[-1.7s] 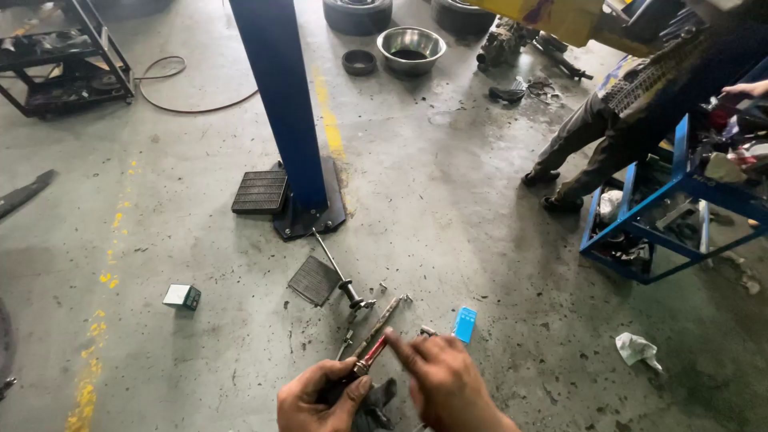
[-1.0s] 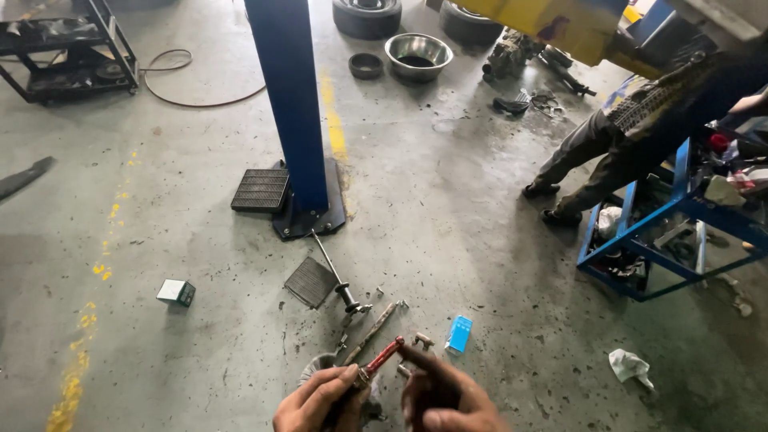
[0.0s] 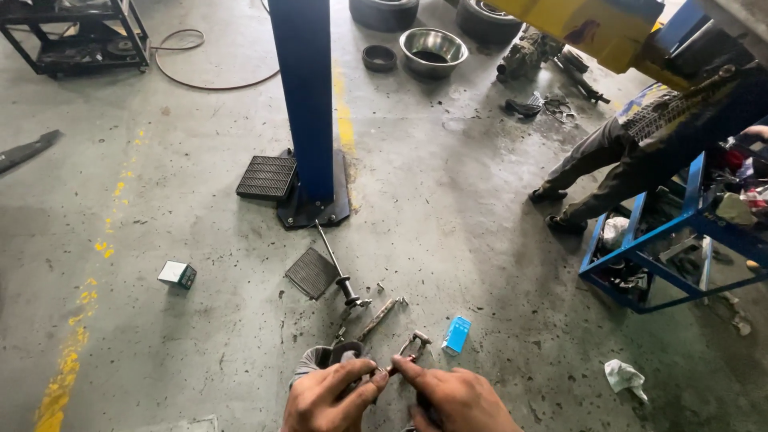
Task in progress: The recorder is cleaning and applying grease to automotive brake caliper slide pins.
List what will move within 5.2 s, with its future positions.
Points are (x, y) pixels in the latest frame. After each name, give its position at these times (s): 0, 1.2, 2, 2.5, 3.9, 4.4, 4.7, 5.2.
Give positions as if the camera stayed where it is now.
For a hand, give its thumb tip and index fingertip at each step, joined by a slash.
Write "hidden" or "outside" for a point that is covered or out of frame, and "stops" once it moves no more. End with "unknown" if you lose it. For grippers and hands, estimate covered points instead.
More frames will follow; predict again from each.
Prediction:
left hand: (366, 383)/(380, 375) (367, 373)/(378, 380) (370, 377)/(384, 392) (375, 388)/(389, 405) (379, 389)/(386, 405) (383, 391)/(387, 403) (384, 388)/(389, 401) (385, 385)/(392, 399)
right hand: (421, 409)/(396, 355) (422, 388)/(403, 343) (409, 397)/(400, 371) (446, 372)/(436, 333) (422, 397)/(413, 381) (419, 394)/(415, 380) (416, 395)/(414, 378) (428, 394)/(424, 371)

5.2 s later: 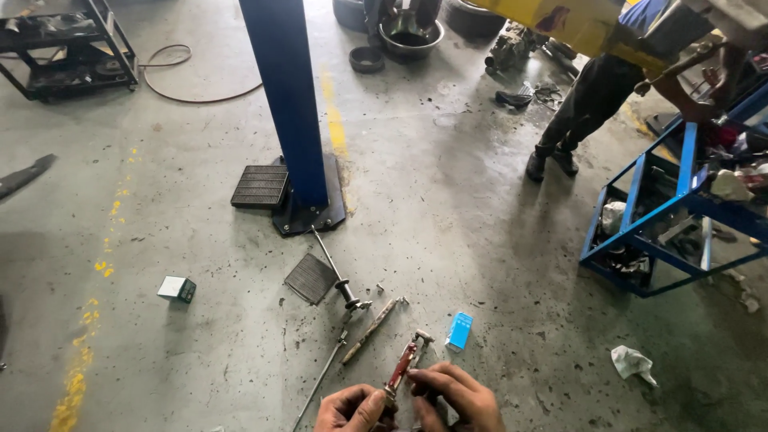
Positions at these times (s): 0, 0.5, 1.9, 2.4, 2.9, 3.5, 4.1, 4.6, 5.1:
red-greased caliper slide pin: (400, 370) (400, 376) outside hidden hidden (432, 374) (449, 384) (457, 382) (450, 388)
metal brake caliper bracket: (416, 350) (416, 350) (416, 350) (416, 350) (416, 350) (416, 350) (416, 350) (416, 350) (438, 359)
grey cloth rag: hidden hidden (515, 421) outside outside outside (483, 409) stops
left hand: (379, 391)/(387, 405) (375, 398)/(387, 412) outside unknown
right hand: (418, 398)/(413, 375) (416, 409)/(411, 388) (462, 429)/(482, 429) unknown

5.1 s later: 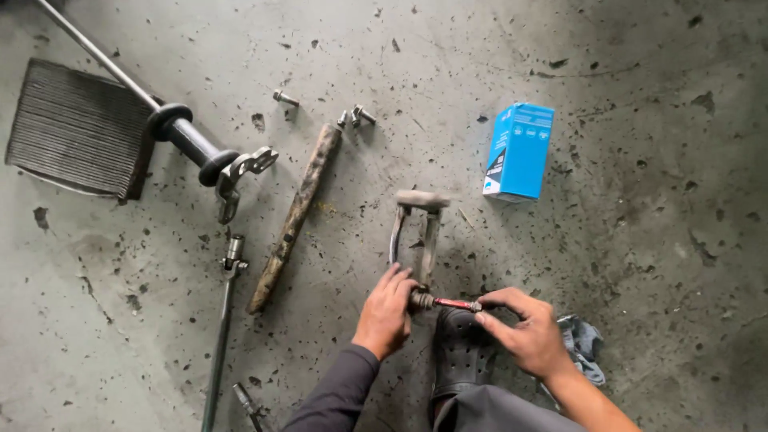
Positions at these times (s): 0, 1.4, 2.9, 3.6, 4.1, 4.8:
red-greased caliper slide pin: (457, 305) (432, 312) (424, 311) (440, 311) (435, 307) hidden
metal brake caliper bracket: (415, 244) (418, 257) (416, 256) (417, 258) (415, 253) (396, 313)
left hand: (402, 303)/(414, 281) (415, 316)/(418, 289) (424, 321)/(418, 299) (419, 320)/(417, 301) (416, 316)/(417, 294) (391, 322)/(400, 286)
right hand: (482, 316)/(485, 300) (445, 324)/(442, 308) (432, 329)/(431, 316) (442, 323)/(448, 312) (440, 321)/(441, 304) (425, 297)/(431, 289)

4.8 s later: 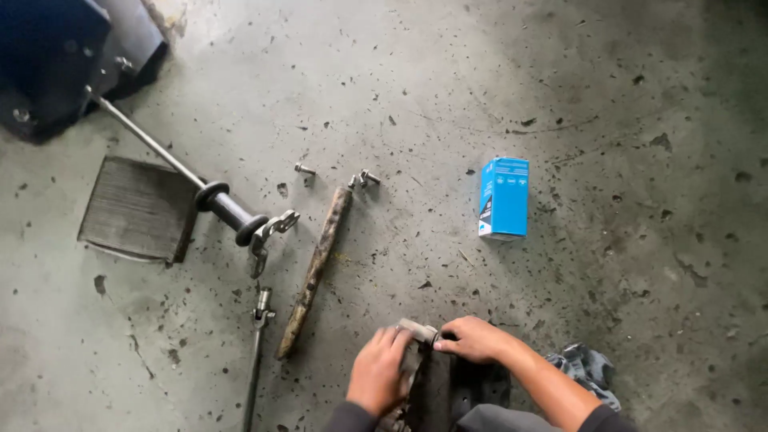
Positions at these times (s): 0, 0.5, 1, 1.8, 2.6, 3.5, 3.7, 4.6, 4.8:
red-greased caliper slide pin: hidden hidden hidden hidden (446, 427) (445, 382) (445, 382) hidden hidden
bare metal caliper slide pin: (437, 340) (440, 343) (431, 345) (431, 353) (473, 343) (442, 332) (450, 335) (478, 375) (473, 359)
metal brake caliper bracket: (410, 366) (412, 375) (406, 383) (403, 400) (401, 385) (388, 334) stops
grey cloth rag: (584, 372) (584, 372) (584, 372) (584, 372) (584, 372) (566, 362) (552, 378) (554, 370) (583, 336)
left hand: (402, 375)/(408, 339) (417, 355)/(417, 337) (411, 353)/(410, 337) (419, 362)/(412, 347) (393, 351)/(385, 336) (455, 360)/(446, 345) (453, 363)/(444, 344) (454, 380)/(441, 374) (453, 368)/(440, 362)
right hand: (436, 349)/(443, 341) (434, 354)/(444, 346) (427, 357)/(438, 350) (426, 363)/(438, 356) (482, 354)/(484, 340) (559, 364)/(583, 329) (575, 383)/(577, 362) (562, 355)/(561, 378) (566, 392)/(560, 397)

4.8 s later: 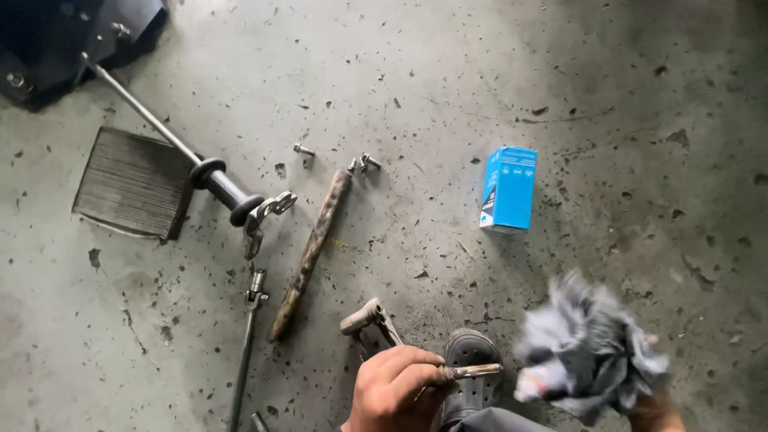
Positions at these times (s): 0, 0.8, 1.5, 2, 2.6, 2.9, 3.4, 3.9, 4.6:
bare metal caliper slide pin: (472, 372) (464, 377) (460, 380) (431, 343) (446, 347) (458, 351) (485, 360) (507, 412) (510, 419)
grey cloth rag: (586, 348) (489, 385) (502, 341) (499, 347) (484, 372) (515, 370) (490, 357) (515, 381) (512, 337)
left hand: (451, 381)/(438, 373) (474, 427)/(450, 405) (433, 361)/(449, 387) (398, 336)/(417, 364) (415, 348)/(428, 379) (448, 375)/(430, 383) (462, 399)/(449, 379) outside/(474, 415) outside/(475, 429)
right hand: (567, 405)/(560, 409) (470, 415)/(460, 397) (517, 344)/(500, 342) (537, 360)/(512, 357) (524, 418)/(493, 369) (529, 430)/(505, 392) outside/(524, 421) outside/(461, 398) (504, 333)/(486, 309)

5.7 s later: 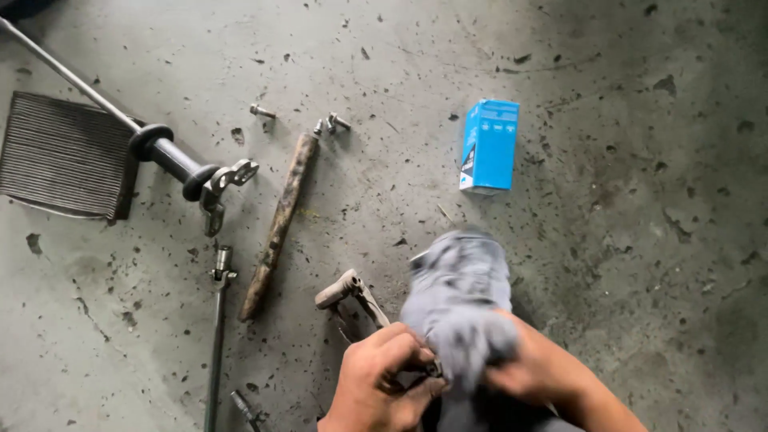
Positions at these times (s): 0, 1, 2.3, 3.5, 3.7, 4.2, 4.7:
bare metal caliper slide pin: hidden hidden hidden (438, 352) (455, 362) (457, 355) (456, 366)
grey cloth rag: (460, 302) (431, 315) (448, 321) (466, 325) (469, 319) (467, 320) (457, 328)
left hand: (444, 384)/(424, 365) (427, 371)/(410, 359) (424, 348)/(416, 341) (418, 341)/(423, 334) (439, 362)/(460, 352) (450, 375)/(451, 364) (444, 371)/(439, 361)
right hand: (485, 366)/(464, 332) (438, 339)/(430, 344) (458, 356)/(436, 348) (494, 353)/(463, 338) (496, 343)/(470, 335) (489, 333)/(477, 332) (471, 342)/(455, 340)

